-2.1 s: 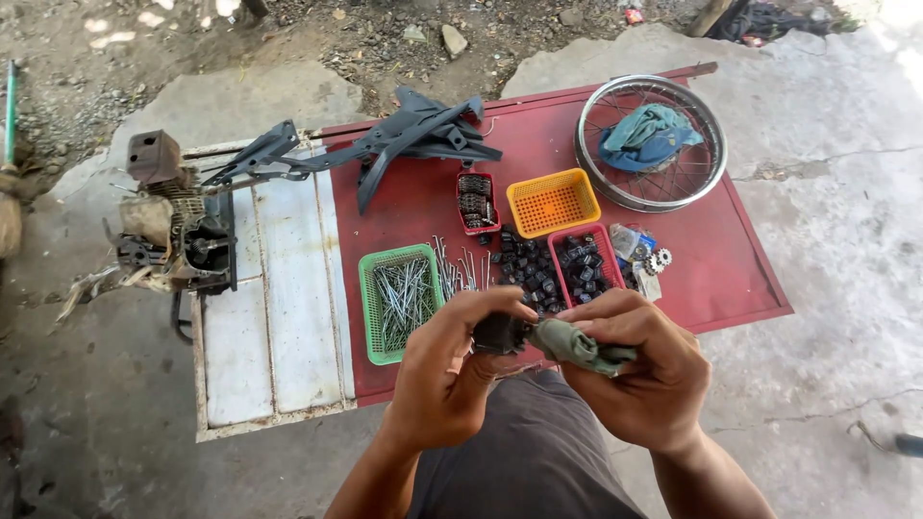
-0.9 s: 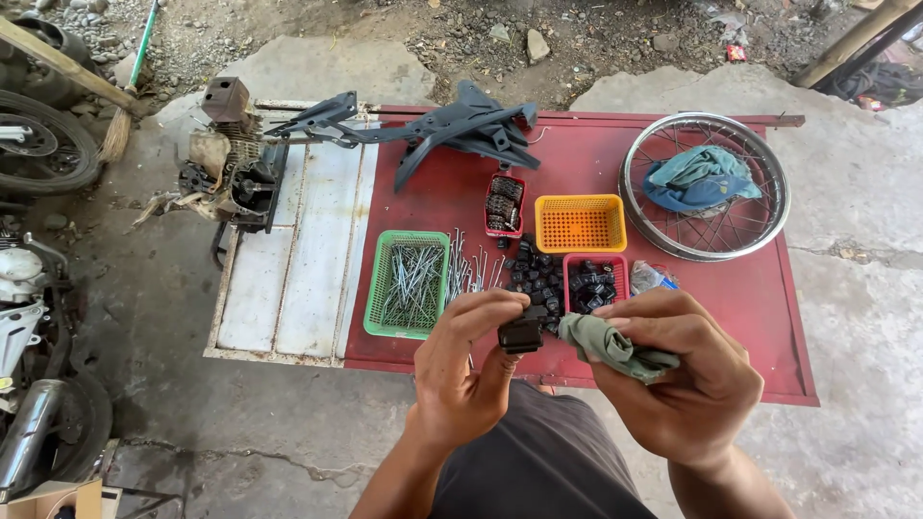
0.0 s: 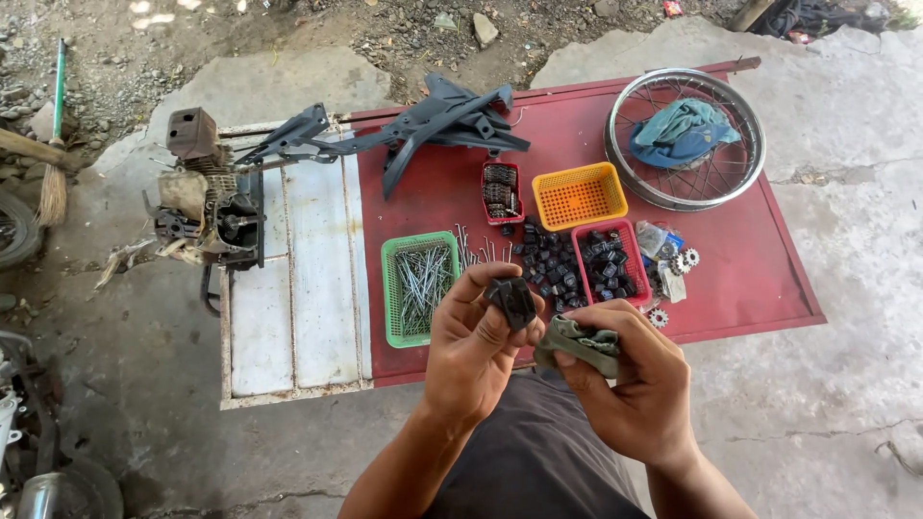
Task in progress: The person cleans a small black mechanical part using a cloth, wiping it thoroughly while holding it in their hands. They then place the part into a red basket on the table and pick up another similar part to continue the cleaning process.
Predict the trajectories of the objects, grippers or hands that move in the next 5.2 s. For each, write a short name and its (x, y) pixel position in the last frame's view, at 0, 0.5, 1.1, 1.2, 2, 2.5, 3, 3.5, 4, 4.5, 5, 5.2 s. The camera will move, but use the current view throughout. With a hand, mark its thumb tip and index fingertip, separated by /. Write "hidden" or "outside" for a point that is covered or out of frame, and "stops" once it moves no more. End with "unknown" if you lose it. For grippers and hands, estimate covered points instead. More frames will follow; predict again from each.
grey-green cloth: (580, 345) (698, 298) (715, 281) (698, 287) (547, 326) (632, 304) (682, 298) (649, 268) (607, 305) (665, 293) (636, 305) (620, 314)
small black plastic part: (512, 301) (593, 281) (639, 293) (626, 297) (491, 292) (575, 276) (632, 286) (582, 292) (562, 308) (618, 296) (593, 315) (572, 321)
left hand: (500, 313)/(513, 270) (583, 298)/(585, 256) (640, 316)/(620, 275) (625, 325)/(602, 298) (504, 318)/(482, 276) (593, 304)/(573, 245) (662, 314)/(627, 262) (601, 321)/(578, 269) (575, 315)/(577, 277) (627, 311)/(610, 278) (607, 328)/(587, 293) (578, 330)/(567, 293)
right hand: (561, 362)/(569, 323) (661, 319)/(696, 274) (682, 302)/(705, 263) (666, 305)/(688, 266) (516, 332)/(524, 306) (616, 322)/(625, 280) (664, 320)/(665, 283) (632, 291)/(643, 242) (584, 309)/(596, 280) (642, 305)/(646, 276) (620, 320)/(620, 290) (600, 330)/(602, 297)

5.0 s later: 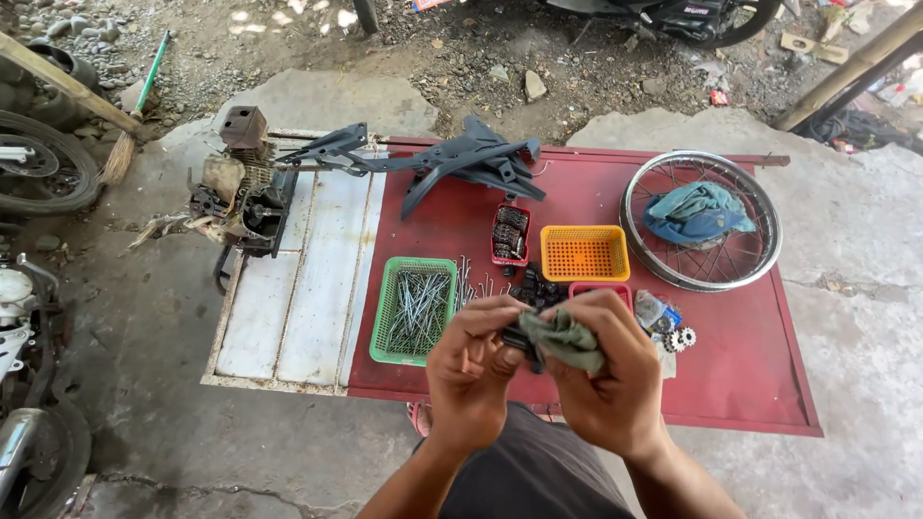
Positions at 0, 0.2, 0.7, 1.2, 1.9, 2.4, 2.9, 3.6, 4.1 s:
grey-green cloth: (561, 339) (546, 344) (521, 372) (591, 336) (574, 344) (587, 325) (583, 298) (576, 307) (584, 297)
small black plastic part: (516, 337) (498, 340) (477, 333) (535, 324) (521, 337) (538, 347) (545, 349) (530, 335) (542, 332)
left hand: (526, 353)/(516, 316) (502, 350)/(499, 314) (476, 350)/(484, 310) (542, 361)/(527, 291) (517, 375)/(525, 300) (554, 374)/(542, 315) (559, 385)/(545, 322) (522, 368)/(542, 308) (541, 367)/(552, 299)
right hand: (546, 351)/(547, 320) (526, 356)/(531, 324) (499, 375)/(506, 347) (572, 353)/(570, 327) (549, 354)/(559, 321) (572, 348)/(575, 312) (570, 317)/(574, 292) (554, 319)/(568, 288) (569, 309)/(574, 278)

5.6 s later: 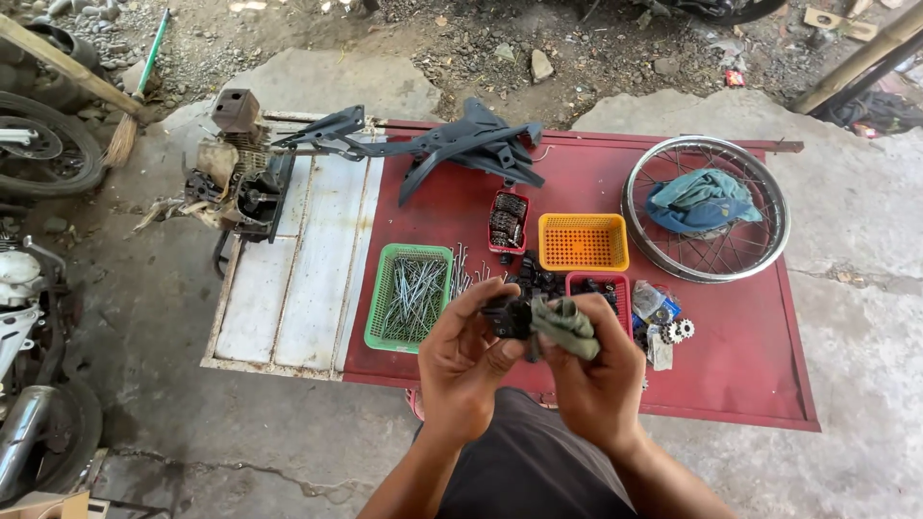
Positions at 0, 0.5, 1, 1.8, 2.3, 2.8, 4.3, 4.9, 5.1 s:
grey-green cloth: (564, 326) (528, 310) (490, 315) (549, 335) (485, 327) (449, 339) (505, 350) (458, 310) (458, 304)
small black plastic part: (511, 317) (471, 333) (469, 324) (525, 352) (477, 362) (432, 348) (506, 319) (438, 310) (441, 294)
left hand: (524, 352)/(499, 284) (474, 356)/(469, 294) (477, 349)/(475, 292) (530, 372)/(513, 330) (478, 382)/(470, 334) (429, 372)/(440, 325) (510, 350)/(502, 313) (449, 334)/(459, 293) (446, 316)/(455, 279)
right hand: (542, 338)/(549, 316) (517, 321)/(513, 288) (490, 351)/(490, 296) (560, 360)/(561, 332) (503, 348)/(498, 330) (460, 361)/(461, 348) (522, 364)/(512, 362) (469, 327)/(468, 316) (475, 323)/(462, 314)

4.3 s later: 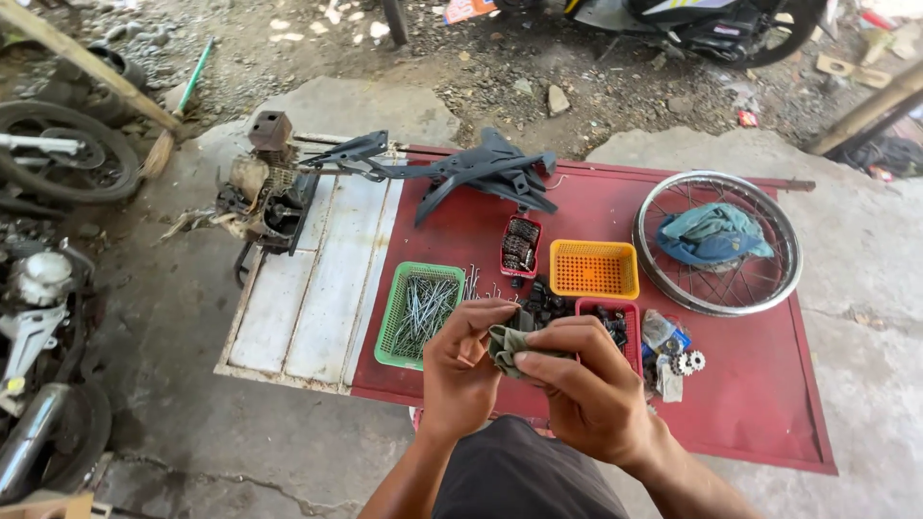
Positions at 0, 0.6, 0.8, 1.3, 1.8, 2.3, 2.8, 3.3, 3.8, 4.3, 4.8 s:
grey-green cloth: (515, 350) (470, 310) (470, 304) (538, 337) (537, 330) (487, 318) (415, 300) (501, 329) (559, 363) (503, 336) (434, 311)
small black plastic part: (516, 321) (451, 310) (454, 294) (496, 300) (514, 333) (459, 313) (410, 296) (480, 341) (532, 353) (479, 335) (422, 322)
left hand: (519, 353)/(513, 315) (460, 333)/(471, 294) (458, 316)/(468, 281) (488, 317)/(498, 285) (520, 357)/(517, 335) (466, 331)/(451, 301) (420, 324)/(421, 276) (499, 364)/(488, 308) (545, 383)/(522, 336) (475, 349)/(484, 308) (424, 342)/(425, 300)
right hand: (532, 366)/(521, 362) (481, 327)/(480, 315) (486, 323)/(474, 314) (558, 353)/(555, 339) (552, 344)/(554, 343) (493, 332)/(495, 319) (415, 318)/(417, 315) (512, 337)/(511, 320) (579, 379)/(568, 374) (519, 356)/(510, 350) (434, 324)/(441, 319)

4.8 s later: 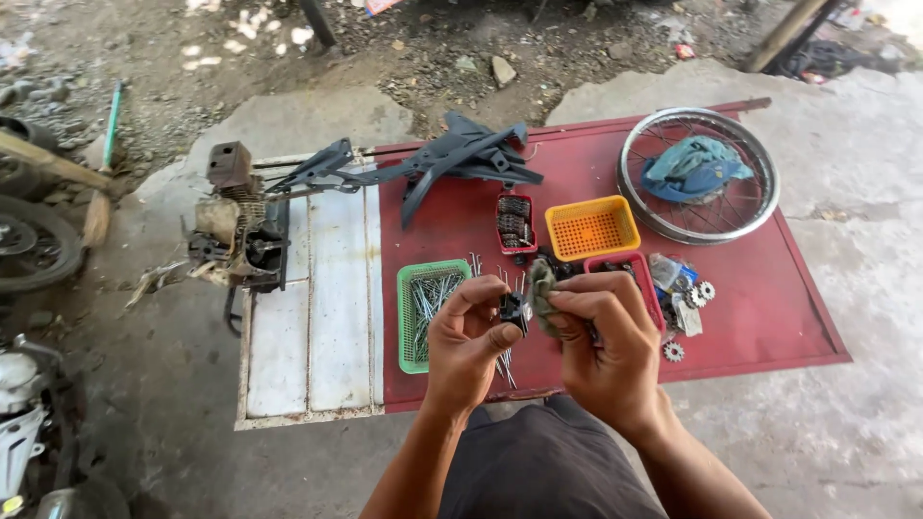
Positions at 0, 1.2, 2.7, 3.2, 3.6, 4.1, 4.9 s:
grey-green cloth: (544, 296) (597, 317) (568, 262) (596, 286) (660, 291) (664, 295) (577, 307)
small black plastic part: (513, 310) (578, 326) hidden hidden hidden hidden hidden
small black plastic part: hidden hidden (541, 261) (567, 272) (630, 281) (626, 289) (551, 320)
left hand: (524, 330)/(508, 288) (586, 324)/(571, 320) (547, 272)/(541, 246) (581, 301)/(573, 253) (656, 308)/(639, 261) (652, 313)/(627, 269) (567, 346)/(557, 289)
right hand: (551, 308)/(550, 302) (602, 314)/(603, 314) (569, 279)/(567, 275) (587, 310)/(600, 288) (672, 312)/(671, 298) (683, 320)/(680, 304) (585, 324)/(587, 311)

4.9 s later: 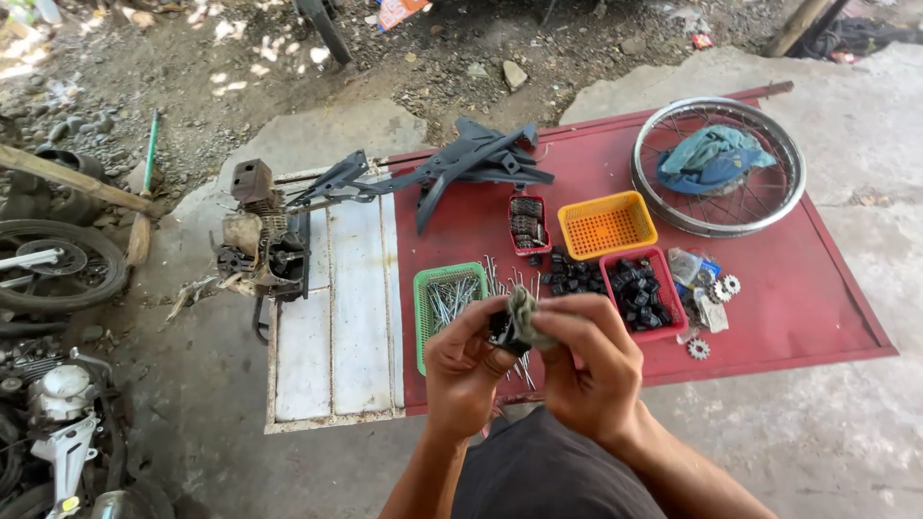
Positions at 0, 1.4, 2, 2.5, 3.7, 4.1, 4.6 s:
grey-green cloth: (526, 317) (559, 313) (566, 322) (622, 319) (526, 283) (545, 295) (608, 281)
small black plastic part: (505, 332) (535, 324) (517, 326) (579, 316) (513, 311) (524, 305) (566, 293)
left hand: (521, 358)/(510, 300) (555, 347)/(543, 293) (531, 349)/(509, 287) (607, 337)/(574, 289) (531, 335)/(509, 286) (536, 331)/(520, 285) (562, 300)/(555, 282)
right hand: (539, 334)/(534, 320) (576, 326)/(569, 312) (563, 346)/(568, 319) (614, 344)/(621, 321) (522, 296)/(522, 283) (544, 311)/(545, 298) (608, 297)/(611, 278)

